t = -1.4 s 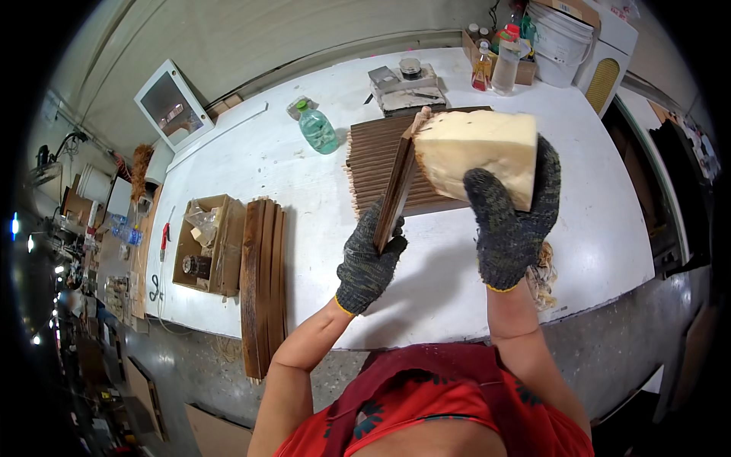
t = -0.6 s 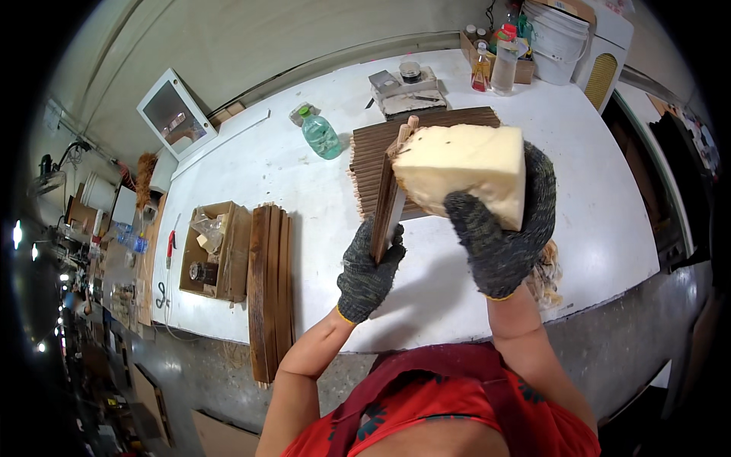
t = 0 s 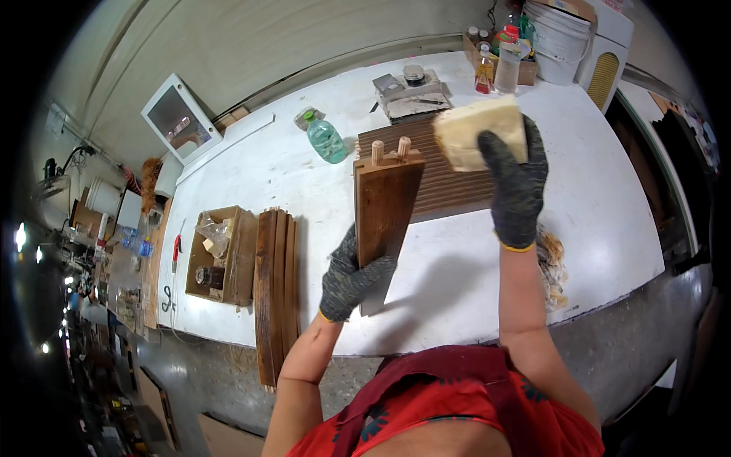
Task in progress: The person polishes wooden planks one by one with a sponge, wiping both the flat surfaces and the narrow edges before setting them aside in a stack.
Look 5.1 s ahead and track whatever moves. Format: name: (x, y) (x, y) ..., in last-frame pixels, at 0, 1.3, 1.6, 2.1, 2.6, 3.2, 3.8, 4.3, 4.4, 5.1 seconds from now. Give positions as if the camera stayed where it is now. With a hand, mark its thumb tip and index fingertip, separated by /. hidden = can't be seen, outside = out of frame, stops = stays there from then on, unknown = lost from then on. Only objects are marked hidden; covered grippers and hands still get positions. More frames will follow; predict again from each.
yellow sponge block: (477, 134) (387, 134) (452, 152) (404, 145) (354, 247) (376, 280) (423, 196) (364, 108) (365, 134) (452, 283)
brown wooden plank with dowels: (383, 228) (369, 246) (357, 218) (354, 216) (307, 219) (302, 227) (327, 223) (362, 228) (361, 232) (324, 230)
left hand: (389, 258)/(378, 226) (373, 260)/(379, 256) (361, 241)/(349, 217) (360, 242)/(344, 222) (307, 232)/(302, 218) (303, 244)/(295, 223) (322, 229)/(345, 221) (361, 246)/(378, 239) (359, 242)/(377, 235) (281, 200)/(293, 190)
right hand: (483, 137)/(497, 116) (387, 148)/(405, 102) (461, 158)/(474, 129) (387, 175)/(443, 126) (351, 266)/(364, 239) (375, 293)/(380, 272) (425, 210)/(444, 175) (356, 129)/(374, 89) (360, 155)/(375, 113) (458, 287)/(460, 265)

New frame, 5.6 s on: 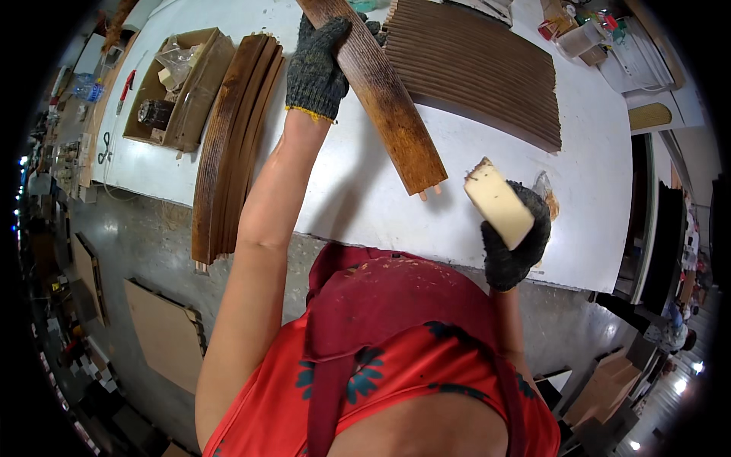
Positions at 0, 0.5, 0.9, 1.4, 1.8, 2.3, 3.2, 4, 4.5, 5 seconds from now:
yellow sponge block: (498, 202) (433, 216) (508, 188) (500, 210) (427, 228) (530, 199) (453, 213) (499, 204) (493, 211) (493, 212)
brown wooden plank with dowels: (375, 80) (381, 86) (377, 92) (369, 103) (377, 100) (365, 108) (359, 117) (308, 103) (207, 129) (234, 138)
left hand: (346, 23)/(353, 15) (354, 35)/(350, 27) (346, 33)/(356, 31) (354, 38)/(368, 36) (363, 47)/(373, 46) (353, 43)/(364, 39) (353, 57)/(371, 50) (289, 42)/(316, 42) (199, 122)/(201, 118) (234, 144)/(202, 114)
right hand: (487, 221)/(520, 194) (452, 246)/(437, 225) (498, 206)/(521, 186) (476, 218)/(506, 184) (463, 252)/(442, 235) (515, 213)/(545, 182) (459, 239)/(463, 215) (495, 223)/(513, 196) (498, 222)/(505, 205) (498, 223)/(504, 209)

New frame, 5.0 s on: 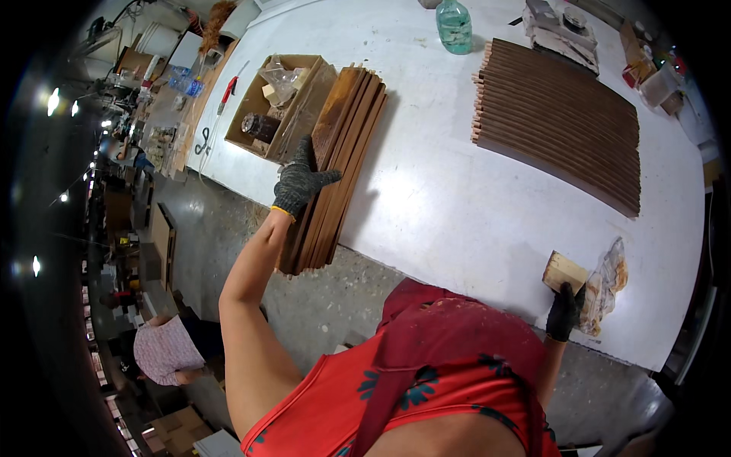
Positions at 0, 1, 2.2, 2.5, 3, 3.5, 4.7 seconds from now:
yellow sponge block: (565, 273) (567, 250) (283, 130) (279, 130) (272, 138) (273, 130) (268, 146)
stained crumpled rag: (604, 286) (604, 286) hidden hidden hidden hidden (382, 176)
left hand: (334, 172)/(306, 138) (366, 178)/(342, 141) (301, 136)/(287, 136) (292, 131)/(278, 136) (290, 137)/(278, 152) (294, 129)/(284, 143) (283, 138)/(272, 148)
right hand: (567, 285)/(576, 271) (578, 257)/(564, 238) (555, 158)/(567, 131) (444, 47)/(442, 21) (361, 70)/(350, 58) (366, 30)/(356, 23) (394, 171)/(389, 155)

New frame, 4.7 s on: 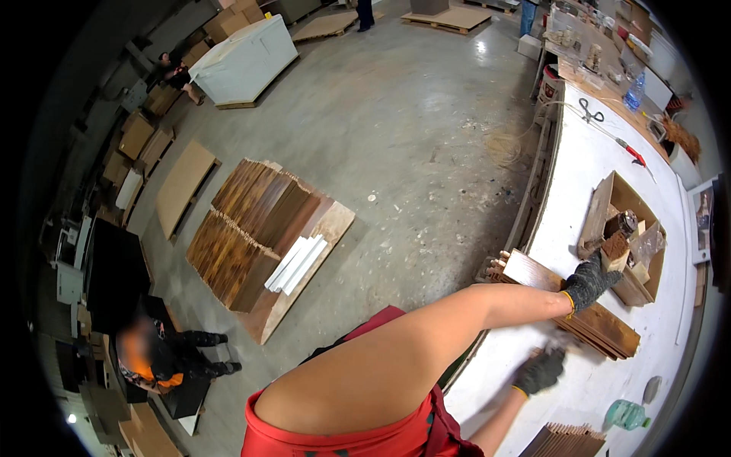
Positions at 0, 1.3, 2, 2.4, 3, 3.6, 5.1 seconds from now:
yellow sponge block: (614, 251) (626, 266) (619, 254) (622, 261) (539, 397) outside hidden
brown wooden plank with dowels: (532, 443) (532, 443) (532, 443) (532, 443) (532, 443) (532, 443) outside
stained crumpled rag: (553, 347) hidden (456, 359) (471, 454) (464, 453) outside hidden
left hand: (618, 276)/(609, 250) (626, 291)/(619, 260) (617, 279)/(610, 248) (622, 286)/(618, 256) (519, 411)/(533, 399) outside outside
right hand: (549, 350)/(562, 346) (473, 336)/(493, 322) (458, 359)/(476, 348) (463, 440)/(478, 441) (433, 454)/outside outside outside

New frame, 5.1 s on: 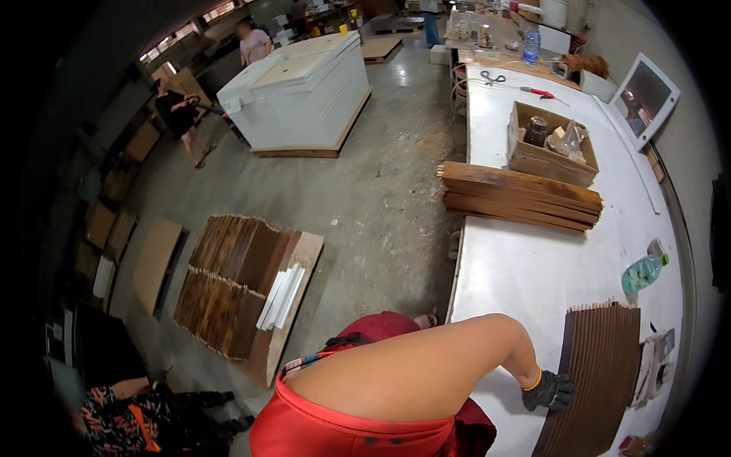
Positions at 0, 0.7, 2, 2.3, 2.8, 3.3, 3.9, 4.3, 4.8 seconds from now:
yellow sponge block: hidden hidden (509, 246) (497, 239) (481, 242) (513, 217) (522, 242) (521, 272) (512, 248)
brown wooden plank with dowels: (560, 383) (569, 372) (460, 223) (432, 235) (456, 264) (447, 269) (440, 280) (457, 233) (452, 251)
left hand: (541, 421)/(551, 419) (551, 437)/(566, 431) (432, 240)/(434, 207) (426, 245)/(435, 221) (451, 268)/(460, 239) (443, 264)/(457, 250) (437, 280)/(462, 254) (456, 243)/(464, 216) (457, 245)/(460, 231)
right hand: (559, 400)/(564, 399) (583, 451)/(590, 434) (529, 270)/(511, 251) (486, 252)/(518, 236) (459, 257)/(494, 229) (496, 224)/(528, 211) (508, 243)/(540, 239) (512, 274)/(540, 270) (500, 250)/(531, 245)

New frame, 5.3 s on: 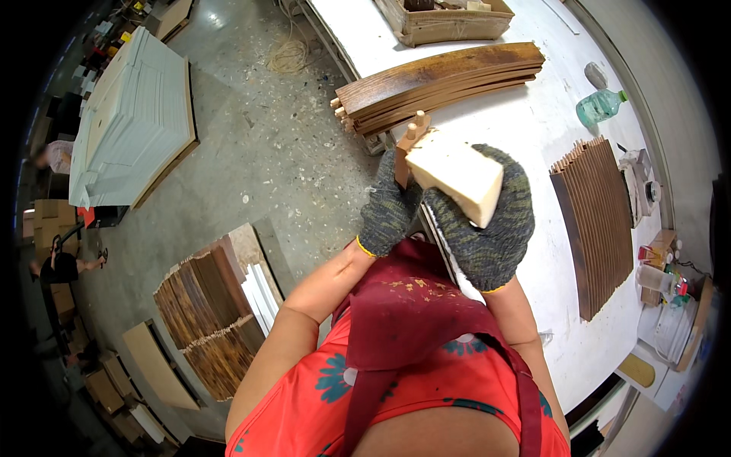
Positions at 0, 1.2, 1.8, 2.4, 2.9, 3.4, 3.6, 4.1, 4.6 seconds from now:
yellow sponge block: (457, 174) (479, 135) (545, 96) (429, 35) (374, 42) (402, 248) (457, 192) outside (371, 189)
brown wooden plank with dowels: (405, 160) (432, 140) (415, 172) (344, 142) (352, 140) (316, 141) (321, 129) (381, 122) (345, 132)
left hand: (417, 182)/(404, 149) (442, 190)/(410, 115) (401, 185)/(404, 171) (336, 157)/(339, 149) (345, 162)/(340, 142) (280, 122)/(276, 98) (298, 116)/(297, 94) (372, 129)/(397, 134) (319, 95)/(342, 88)
right hand: (435, 197)/(478, 153) (502, 136)/(469, 105) (540, 83)/(500, 53) (415, 55)/(451, 20) (368, 75)/(379, 30) (417, 262)/(403, 232) (452, 212)/(465, 171) outside (385, 211)/(370, 167)

